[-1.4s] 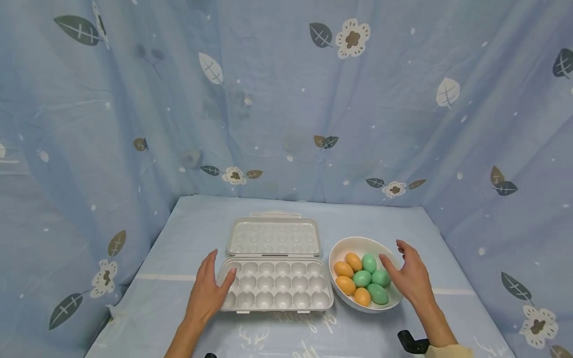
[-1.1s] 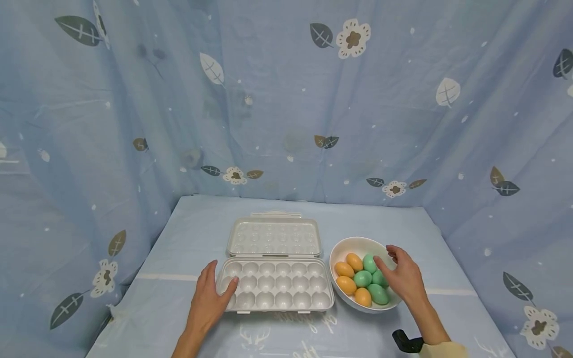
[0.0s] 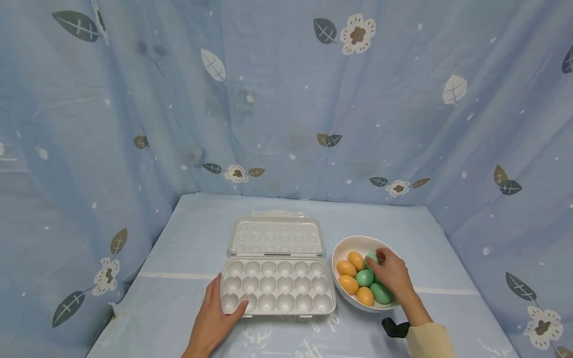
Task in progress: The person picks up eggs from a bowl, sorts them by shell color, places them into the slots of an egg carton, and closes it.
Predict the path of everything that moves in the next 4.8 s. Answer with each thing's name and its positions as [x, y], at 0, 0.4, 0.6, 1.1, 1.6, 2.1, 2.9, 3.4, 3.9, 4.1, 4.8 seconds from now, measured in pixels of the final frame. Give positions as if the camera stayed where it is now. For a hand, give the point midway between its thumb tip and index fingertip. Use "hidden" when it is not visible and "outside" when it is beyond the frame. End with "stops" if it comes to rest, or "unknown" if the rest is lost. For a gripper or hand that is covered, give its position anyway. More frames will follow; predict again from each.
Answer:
green egg: [372, 259] [371, 259] [370, 259] [370, 259] [370, 257] [367, 251] [348, 237] [328, 238] [306, 244] [298, 246] [271, 253]
right hand: [370, 256] [369, 257] [368, 258] [367, 257] [368, 255] [365, 248] [346, 236] [324, 236] [302, 242] [293, 245] [266, 252]

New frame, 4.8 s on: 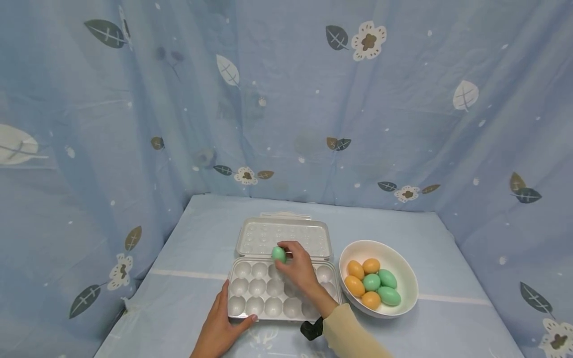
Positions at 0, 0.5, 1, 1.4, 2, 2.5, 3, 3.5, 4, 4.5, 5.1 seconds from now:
green egg: [278, 255] [258, 260] [244, 266] stops
right hand: [274, 254] [253, 260] [239, 265] [236, 265] [237, 266] [247, 254] [264, 245] [292, 242] [313, 244] [332, 246] [359, 252]

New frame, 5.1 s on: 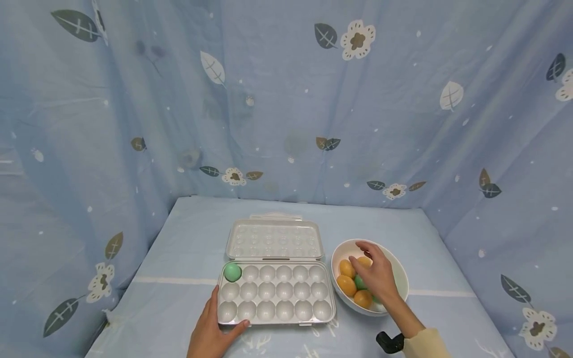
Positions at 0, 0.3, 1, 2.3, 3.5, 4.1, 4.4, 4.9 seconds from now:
green egg: [378, 277] [378, 277] [375, 274] [368, 274] [344, 253] [323, 254] [311, 258] [292, 261]
right hand: [351, 252] [363, 257] [370, 268] [364, 274] [339, 251] [318, 254] [306, 257] [285, 260]

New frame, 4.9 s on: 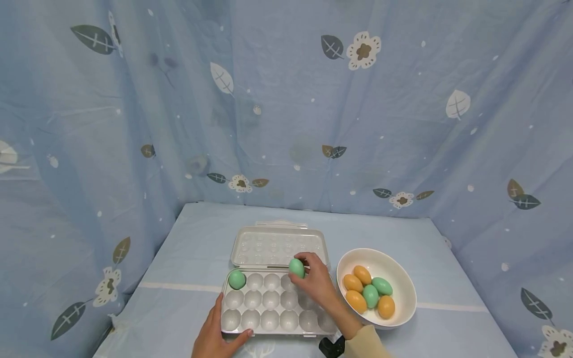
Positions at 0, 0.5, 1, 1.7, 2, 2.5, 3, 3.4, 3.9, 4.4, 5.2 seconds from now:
green egg: [296, 268] [272, 275] [255, 280] stops
right hand: [289, 267] [265, 274] [247, 280] [247, 281] [250, 282] [257, 276] [281, 263] [299, 257] [321, 252] [344, 250] [374, 264]

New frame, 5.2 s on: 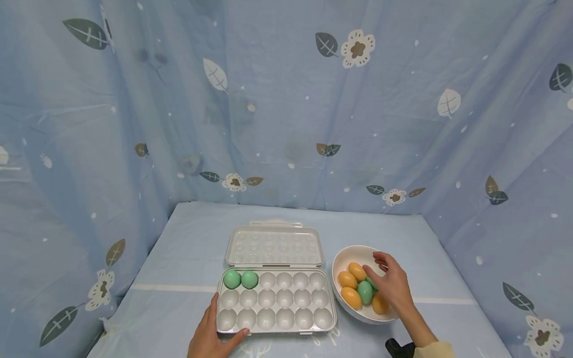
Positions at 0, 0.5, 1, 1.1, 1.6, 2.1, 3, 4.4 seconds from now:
green egg: [372, 281] [372, 281] [374, 280] [374, 280] [370, 280] [370, 275] [343, 256] [280, 272]
right hand: [368, 262] [373, 271] [372, 277] [371, 278] [367, 281] [366, 275] [339, 255] [275, 274]

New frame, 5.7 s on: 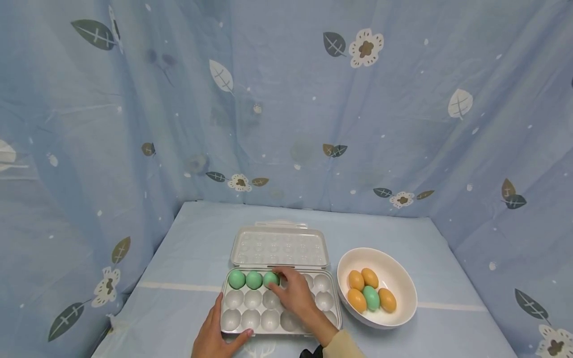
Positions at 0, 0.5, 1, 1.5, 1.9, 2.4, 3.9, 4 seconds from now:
right hand: [268, 278] [279, 266] [302, 258] [327, 257] [347, 262] [363, 273] [362, 291] [363, 288]

